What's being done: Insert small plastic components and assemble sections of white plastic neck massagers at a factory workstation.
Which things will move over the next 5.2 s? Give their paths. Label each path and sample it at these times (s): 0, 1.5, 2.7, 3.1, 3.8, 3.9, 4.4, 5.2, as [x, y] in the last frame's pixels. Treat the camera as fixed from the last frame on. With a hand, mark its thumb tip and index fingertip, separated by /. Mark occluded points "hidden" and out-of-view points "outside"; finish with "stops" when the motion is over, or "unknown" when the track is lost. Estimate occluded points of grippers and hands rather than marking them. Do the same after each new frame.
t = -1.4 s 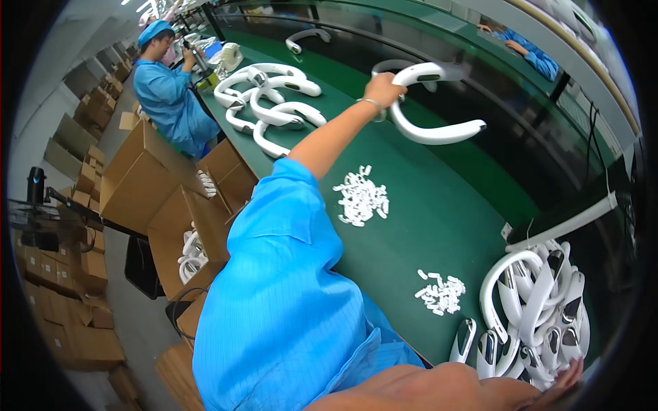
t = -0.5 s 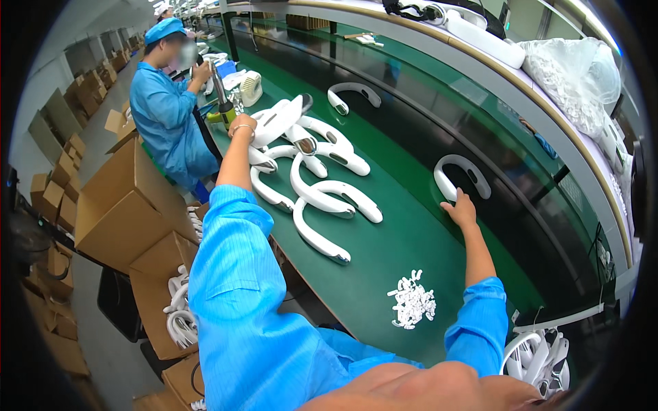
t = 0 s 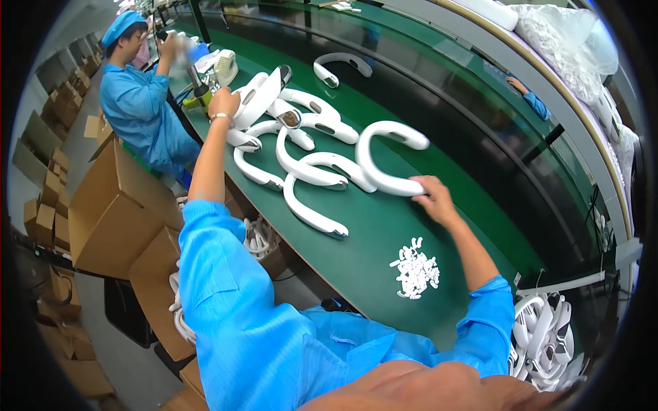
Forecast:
white neck massager: [364, 149] [324, 158] [335, 164] stops
white neck massager: [335, 57] [335, 57] [451, 109] [473, 214] [486, 266] [487, 270] [477, 286] [462, 291]
small white plastic insert: hidden hidden [487, 237] [481, 268] [463, 289] [458, 289] [454, 303] hidden
left hand: [235, 93]/[229, 91] [353, 144]/[343, 127] [433, 121]/[438, 129] [454, 245]/[458, 239] [457, 290]/[463, 279] [456, 295]/[463, 282] [449, 306]/[460, 284] [438, 304]/[447, 297]
right hand: [415, 200]/[414, 181] [435, 264]/[432, 260] [489, 240]/[486, 238] [481, 273]/[481, 268] [468, 294]/[468, 289] [462, 294]/[462, 290] [460, 309]/[462, 304] [437, 309]/[435, 306]

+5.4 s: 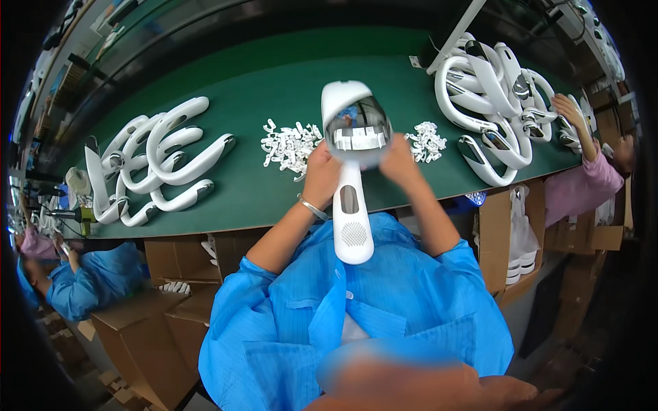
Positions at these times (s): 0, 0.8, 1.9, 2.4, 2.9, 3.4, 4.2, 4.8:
white neck massager: [344, 113] [382, 105] [386, 140] [384, 143] [383, 144] [381, 143] [464, 118] [554, 129]
small white plastic insert: hidden [417, 117] [386, 155] [385, 158] [390, 159] hidden hidden hidden
left hand: [346, 152]/[351, 140] [373, 132]/[371, 130] [386, 158]/[390, 135] [390, 164]/[390, 139] [390, 164]/[393, 142] [387, 158]/[390, 146] [444, 130]/[444, 125] [440, 131]/[442, 82]
right hand: [373, 138]/[367, 137] [418, 121]/[418, 120] [392, 161]/[391, 159] [399, 166]/[393, 159] [399, 166]/[398, 157] [403, 162]/[402, 147] [433, 174]/[433, 149] [544, 138]/[547, 137]

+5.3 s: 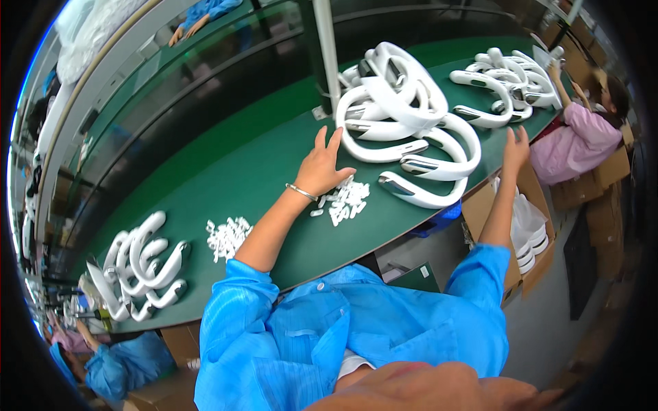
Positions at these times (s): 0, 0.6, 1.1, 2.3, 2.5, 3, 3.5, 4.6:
white neck massager: [136, 262] [136, 262] [137, 266] [261, 198] [265, 207] [257, 217] [265, 219] [194, 239]
left hand: [350, 174]/[339, 130] [215, 240]/[208, 223] [157, 254]/[148, 260] [276, 225]/[273, 201] [279, 218]/[283, 204] [279, 226]/[270, 204] [274, 228]/[279, 212] [228, 255]/[234, 246]
right hand: [511, 129]/[522, 128] [361, 171]/[355, 165] [362, 166]/[354, 161] [282, 208]/[278, 205] [285, 209]/[280, 205] [281, 222]/[277, 218] [302, 222]/[301, 205] [261, 226]/[257, 220]

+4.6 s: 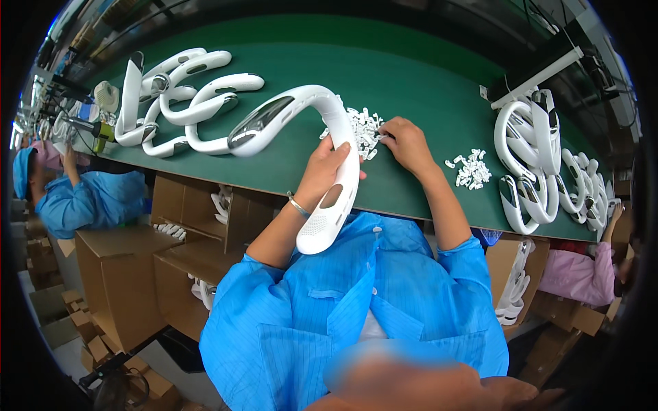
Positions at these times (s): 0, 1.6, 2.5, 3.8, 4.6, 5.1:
white neck massager: [329, 103] [395, 120] [411, 140] [578, 201] [577, 175] hidden
small white plastic insert: [381, 135] [395, 153] hidden hidden hidden hidden
left hand: [349, 144]/[353, 139] [400, 162]/[397, 137] [404, 163]/[405, 142] [423, 121]/[424, 114] [282, 102]/[279, 93] [202, 131]/[184, 143]
right hand: [384, 139]/[384, 131] [408, 158]/[408, 148] [432, 167]/[421, 148] [575, 183]/[587, 192] [574, 167]/[577, 176] [389, 140]/[390, 120]

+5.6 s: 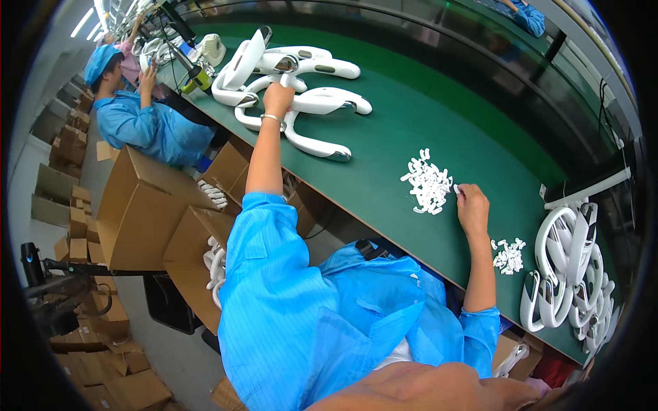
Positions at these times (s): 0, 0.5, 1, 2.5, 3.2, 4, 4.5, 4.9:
white neck massager: [285, 95] [391, 97] [480, 165] [456, 180] [478, 198] [477, 202] [479, 209] [478, 212]
small white plastic insert: [456, 189] [475, 195] [458, 198] hidden hidden hidden hidden hidden
small white plastic insert: hidden hidden hidden hidden [494, 232] [474, 227] [473, 223] [469, 226]
left hand: [290, 90]/[287, 93] [386, 121]/[392, 118] [460, 205]/[464, 188] [454, 206]/[456, 200] [466, 221]/[468, 217] [467, 222]/[470, 211] [470, 227]/[474, 215] [471, 229]/[478, 212]
right hand: [460, 193]/[462, 188] [477, 200]/[475, 197] [467, 207]/[465, 201] [502, 229]/[506, 219] [497, 237]/[498, 231] [476, 234]/[480, 222] [477, 230]/[479, 226] [477, 238]/[482, 229]

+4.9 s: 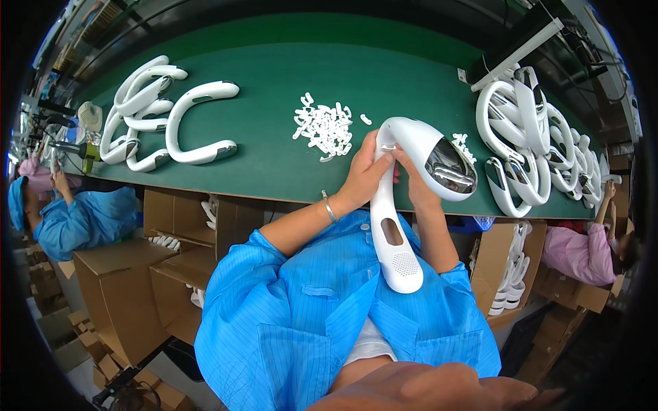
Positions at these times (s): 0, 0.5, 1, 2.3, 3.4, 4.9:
white neck massager: [173, 125] [173, 125] [173, 125] [173, 125] [236, 92] [375, 104]
small white plastic insert: [366, 119] [366, 119] [366, 119] [366, 119] hidden [400, 122]
left hand: [390, 152]/[391, 131] [389, 148]/[394, 142] [392, 123]/[394, 129] [289, 79]/[286, 73] [261, 103]/[265, 102] [373, 137]/[367, 115]
right hand: [405, 156]/[407, 144] [406, 152]/[401, 143] [413, 162]/[396, 159] [587, 201]/[585, 203] [378, 122]/[379, 117] [409, 116]/[407, 117]

